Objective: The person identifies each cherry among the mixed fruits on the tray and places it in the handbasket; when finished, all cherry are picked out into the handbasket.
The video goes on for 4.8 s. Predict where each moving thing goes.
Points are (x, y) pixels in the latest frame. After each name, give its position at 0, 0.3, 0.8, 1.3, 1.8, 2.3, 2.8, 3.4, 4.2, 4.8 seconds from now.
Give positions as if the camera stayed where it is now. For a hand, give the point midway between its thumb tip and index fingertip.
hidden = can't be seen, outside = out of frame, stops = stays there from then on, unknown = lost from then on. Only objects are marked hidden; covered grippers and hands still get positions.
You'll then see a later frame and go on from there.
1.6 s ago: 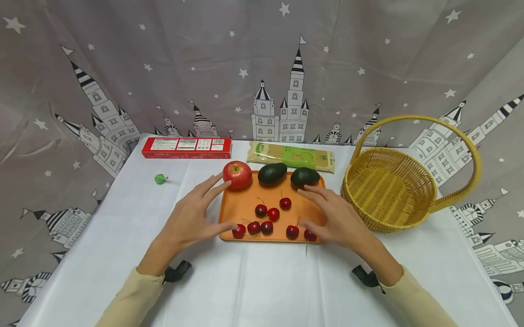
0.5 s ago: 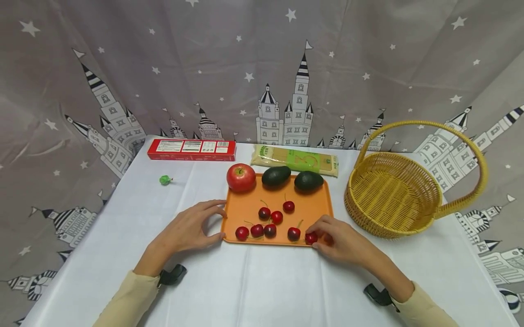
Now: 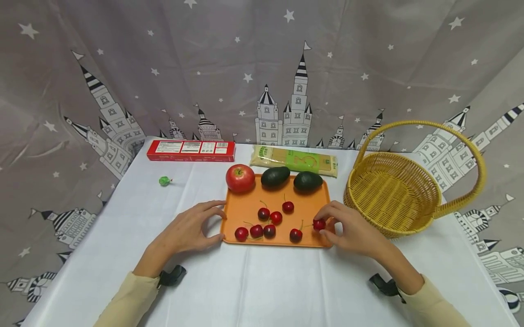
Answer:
red cherry: (319, 224) (333, 208) (358, 195) (371, 191) (371, 190) stops
right hand: (309, 227) (323, 210) (347, 198) (360, 193) (360, 191) (357, 189) (356, 188) (355, 186) (327, 204) (295, 227)

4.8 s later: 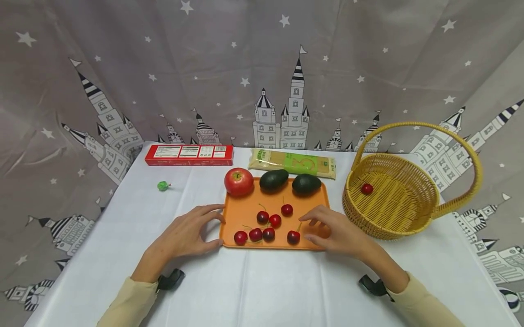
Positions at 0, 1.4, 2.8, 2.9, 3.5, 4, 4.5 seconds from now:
dark red cherry: (293, 237) (302, 230) (361, 193) (364, 193) (376, 189) stops
right hand: (294, 230) (292, 233) (350, 197) (353, 196) (363, 191) (368, 189) (367, 188)

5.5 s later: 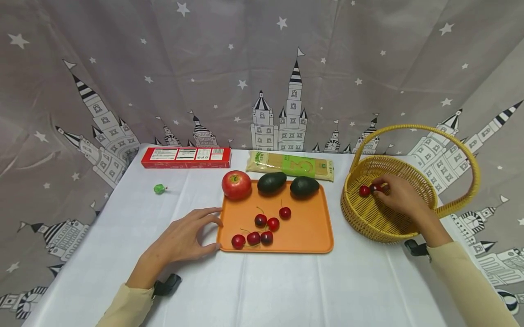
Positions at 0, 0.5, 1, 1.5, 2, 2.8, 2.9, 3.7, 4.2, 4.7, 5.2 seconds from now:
red cherry: (285, 213) (285, 213) (285, 213) (285, 213) (285, 213) (285, 213) (285, 213) (287, 216) (296, 215) (313, 208) (333, 201)
right hand: (362, 189) (363, 187) (354, 191) (333, 193) (309, 201) (280, 215) (279, 216) (275, 218) (284, 217) (301, 211) (322, 204)

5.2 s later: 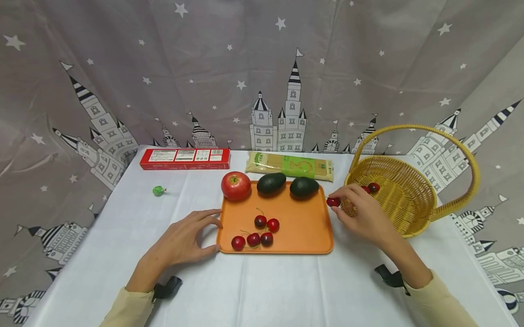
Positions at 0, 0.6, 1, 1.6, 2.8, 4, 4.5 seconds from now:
red cherry: (333, 202) (349, 199) (359, 198) (364, 198) (357, 201) stops
right hand: (322, 205) (337, 202) (346, 201) (353, 200) (345, 201) (330, 196) (306, 205)

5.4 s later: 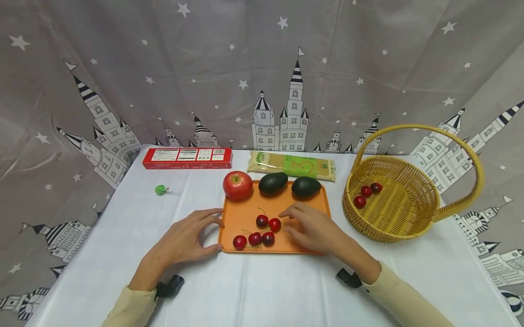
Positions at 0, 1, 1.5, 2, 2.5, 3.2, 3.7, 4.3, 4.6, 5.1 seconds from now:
bright red cherry: (274, 224) (275, 225) (283, 221) (303, 213) (325, 205) (361, 203) (372, 206) (368, 210) (364, 211) (363, 211)
right hand: (273, 224) (263, 228) (271, 225) (290, 217) (313, 208) (348, 207) (361, 208) (354, 211) stops

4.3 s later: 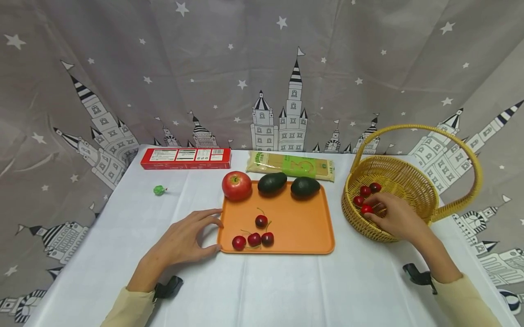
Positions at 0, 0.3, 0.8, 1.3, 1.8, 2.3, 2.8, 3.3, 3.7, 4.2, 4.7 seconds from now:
dark red cherry: (267, 239) (267, 239) (267, 239) (267, 239) (267, 239) (267, 239) (267, 239) (267, 239) (273, 242) (279, 229) (317, 205)
right hand: (353, 211) (351, 212) (351, 213) (349, 204) (328, 203) (298, 212) (272, 227) (260, 240) (261, 244) (268, 233) (305, 209)

